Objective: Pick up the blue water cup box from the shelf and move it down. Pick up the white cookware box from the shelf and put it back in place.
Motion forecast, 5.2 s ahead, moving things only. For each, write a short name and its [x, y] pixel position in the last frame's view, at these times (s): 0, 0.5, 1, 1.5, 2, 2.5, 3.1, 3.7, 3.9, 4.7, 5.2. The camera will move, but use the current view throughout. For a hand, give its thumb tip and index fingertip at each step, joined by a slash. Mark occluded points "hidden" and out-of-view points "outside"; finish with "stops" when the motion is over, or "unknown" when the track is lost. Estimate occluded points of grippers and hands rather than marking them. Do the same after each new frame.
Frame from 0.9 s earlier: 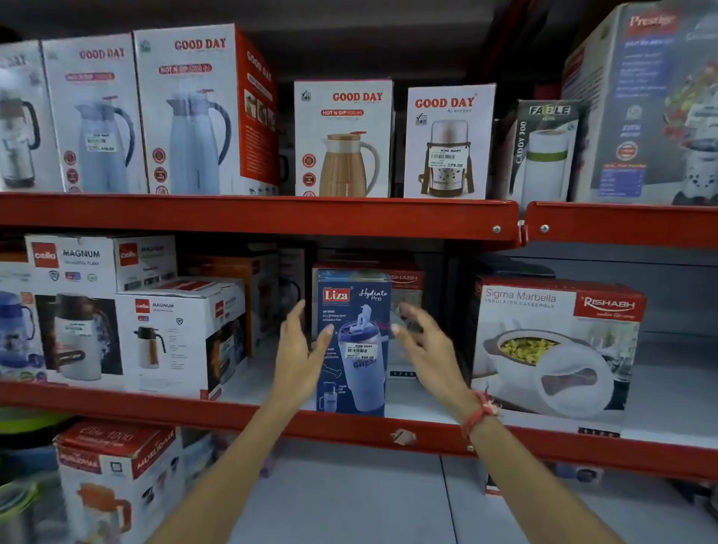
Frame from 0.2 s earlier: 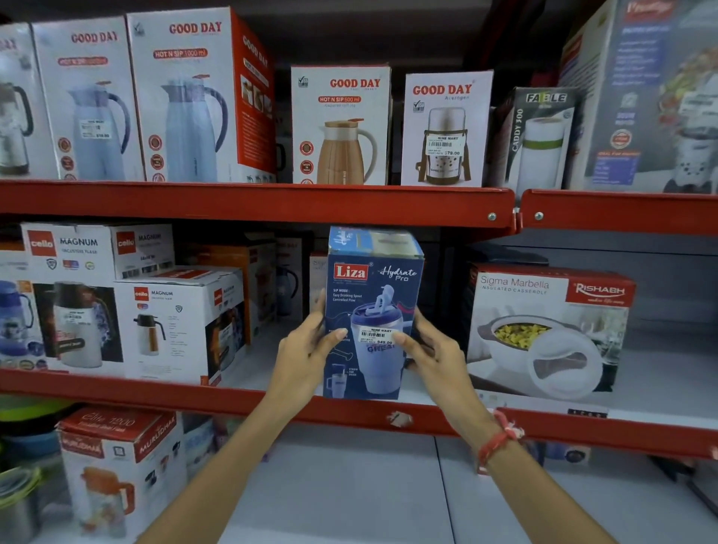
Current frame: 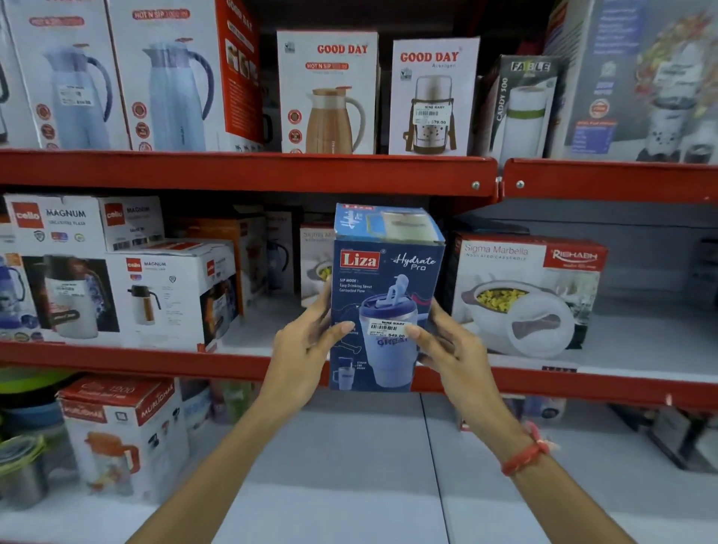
blue Liza water cup box: [380, 305] [417, 428] [421, 487] [414, 487] [416, 463] stops
white and red Rishabh casserole box: [525, 301] [525, 301] [525, 301] [525, 301] [525, 301] [525, 301] [464, 285] [423, 296] [415, 306] [358, 292] [352, 294]
left hand: [347, 324]/[337, 279] [377, 454]/[370, 399] [394, 513]/[386, 472] [392, 516]/[380, 478] [419, 371]/[410, 350] [465, 321]/[435, 296] [406, 318]/[401, 299] [327, 350]/[323, 314] [315, 361]/[311, 323] [308, 311]/[306, 292] [305, 312]/[303, 295]
right hand: [407, 329]/[415, 292] [454, 467]/[452, 419] [447, 516]/[449, 476] [452, 526]/[448, 491] [519, 360]/[514, 340] [561, 314]/[603, 306] [510, 311]/[516, 292] [499, 340]/[500, 308] [493, 356]/[495, 320] [400, 313]/[411, 296] [395, 317]/[410, 300]

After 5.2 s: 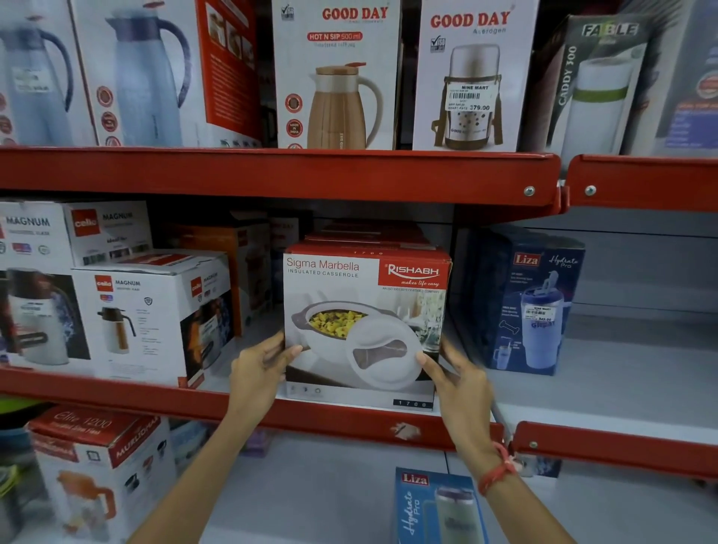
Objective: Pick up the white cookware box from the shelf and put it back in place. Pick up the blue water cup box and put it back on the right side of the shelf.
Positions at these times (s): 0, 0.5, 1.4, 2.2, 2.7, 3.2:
blue Liza water cup box: [440, 518] [440, 518] outside [465, 460] [498, 408] [598, 334]
left hand: [305, 347]/[303, 327] [291, 379]/[300, 361] outside/[392, 530] [414, 474]/[408, 389] [459, 402]/[442, 328] [609, 338]/[550, 273]
right hand: [416, 356]/[434, 332] [441, 405]/[443, 383] outside [526, 502]/[517, 409] [572, 434]/[556, 358] [644, 339]/[638, 302]

